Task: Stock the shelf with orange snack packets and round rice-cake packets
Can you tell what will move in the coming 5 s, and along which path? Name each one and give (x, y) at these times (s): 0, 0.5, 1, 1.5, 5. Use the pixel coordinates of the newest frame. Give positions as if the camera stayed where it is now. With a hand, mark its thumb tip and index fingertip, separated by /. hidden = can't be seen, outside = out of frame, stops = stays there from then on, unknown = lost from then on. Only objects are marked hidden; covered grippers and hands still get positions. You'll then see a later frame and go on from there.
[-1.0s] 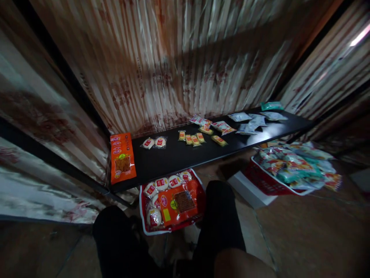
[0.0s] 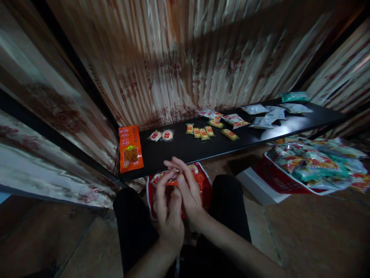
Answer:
orange snack packet: (180, 193) (183, 195) (184, 196) (184, 197) (174, 198)

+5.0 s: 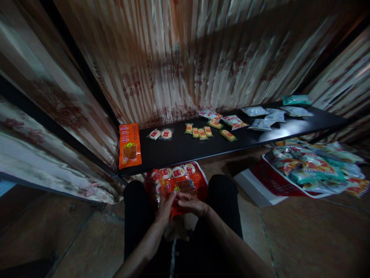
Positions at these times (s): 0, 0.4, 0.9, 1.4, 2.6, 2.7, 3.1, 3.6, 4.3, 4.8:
orange snack packet: (169, 193) (167, 193) (168, 195) (170, 196) (153, 174) (151, 173) (142, 163) (136, 157) (131, 155) (131, 156)
left hand: (173, 192)/(171, 188) (165, 189)/(167, 187) (164, 190)/(168, 188) (166, 191)/(166, 190) (148, 171)/(150, 167) (146, 169)/(149, 166) (139, 161)/(141, 159) (133, 154)/(133, 153) (125, 154)/(123, 148) (124, 154)/(122, 149)
right hand: (180, 203)/(171, 195) (180, 194)/(174, 187) (179, 192)/(177, 187) (180, 195)/(176, 187) (160, 174)/(158, 169) (158, 172)/(156, 168) (148, 166)/(147, 162) (137, 157)/(139, 154) (136, 156)/(135, 153) (138, 156)/(138, 151)

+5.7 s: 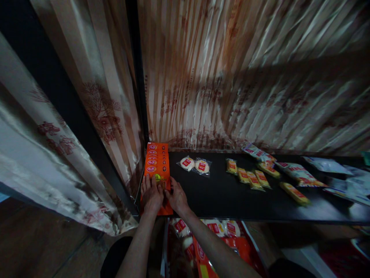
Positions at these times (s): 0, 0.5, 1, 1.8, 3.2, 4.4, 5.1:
orange snack packet: (223, 253) (223, 253) (223, 253) (223, 253) (223, 253) (223, 253) outside
left hand: (157, 186)/(154, 176) (156, 185)/(154, 175) (159, 185)/(156, 176) (160, 185)/(156, 175) (165, 191)/(165, 180) outside/(221, 276) outside/(201, 262)
right hand: (167, 191)/(170, 178) (167, 190)/(170, 178) (169, 173)/(169, 169) (168, 164)/(167, 161) (172, 191)/(173, 184) (222, 277)/(213, 256) outside/(224, 259)

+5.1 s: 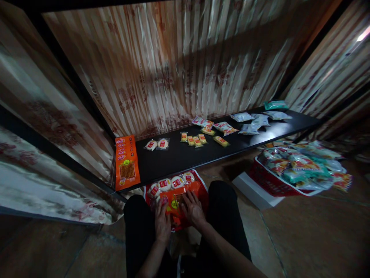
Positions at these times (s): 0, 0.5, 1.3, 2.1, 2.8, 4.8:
orange snack packet: (180, 207) (177, 207) (172, 204) (171, 206) (171, 203) (169, 211)
left hand: (166, 214)/(168, 203) (166, 209)/(167, 204) (161, 204)/(163, 202) (164, 197)/(163, 194) (165, 200)/(162, 194) unknown
right hand: (184, 205)/(183, 196) (186, 211)/(181, 200) (184, 204)/(182, 196) (182, 203)/(178, 202) (184, 202)/(180, 200) (182, 210)/(174, 205)

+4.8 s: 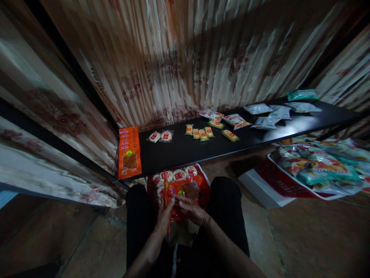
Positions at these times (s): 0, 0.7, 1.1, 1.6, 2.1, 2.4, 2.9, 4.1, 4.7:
orange snack packet: (168, 202) (170, 202) (170, 203) (169, 206) (165, 207) (160, 197) (147, 179) (132, 162) (128, 160)
right hand: (181, 204)/(173, 197) (180, 197)/(178, 192) (178, 200)/(177, 198) (178, 204)/(174, 200) (174, 210)/(168, 205) (169, 198)/(166, 195) (154, 181)/(153, 179) (137, 165)/(138, 162) (132, 161)/(133, 159)

